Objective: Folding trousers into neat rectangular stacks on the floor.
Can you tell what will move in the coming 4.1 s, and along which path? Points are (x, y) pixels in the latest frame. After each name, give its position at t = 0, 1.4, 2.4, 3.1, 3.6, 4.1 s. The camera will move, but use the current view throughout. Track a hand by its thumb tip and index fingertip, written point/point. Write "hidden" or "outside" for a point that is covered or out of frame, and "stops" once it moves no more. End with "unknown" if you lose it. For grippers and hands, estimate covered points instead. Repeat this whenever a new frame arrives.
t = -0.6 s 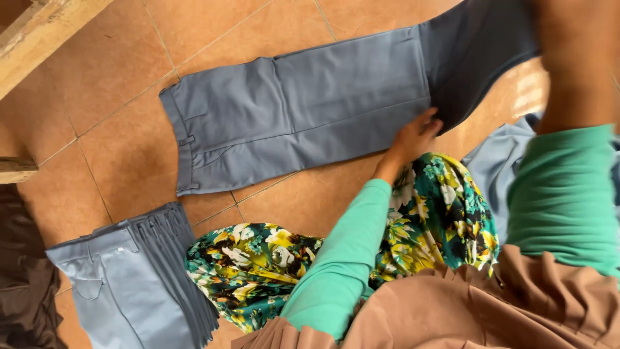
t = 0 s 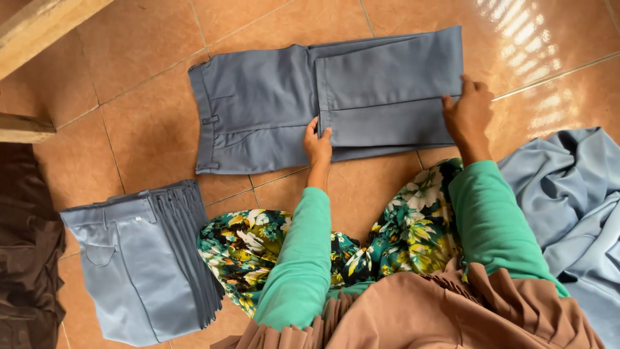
grey-blue trousers: (329, 102) (335, 116) (341, 116) (240, 131) (312, 129) (326, 169)
left hand: (330, 128)/(317, 117) (295, 162)/(286, 158) (307, 169)/(292, 167) (273, 121)/(272, 109) (315, 178)/(323, 189) (305, 212)/(296, 200)
right hand: (443, 99)/(459, 79) (355, 173)/(362, 142) (358, 188)/(365, 147) (320, 198)/(319, 180) (341, 183)/(341, 175) (395, 134)/(395, 138)

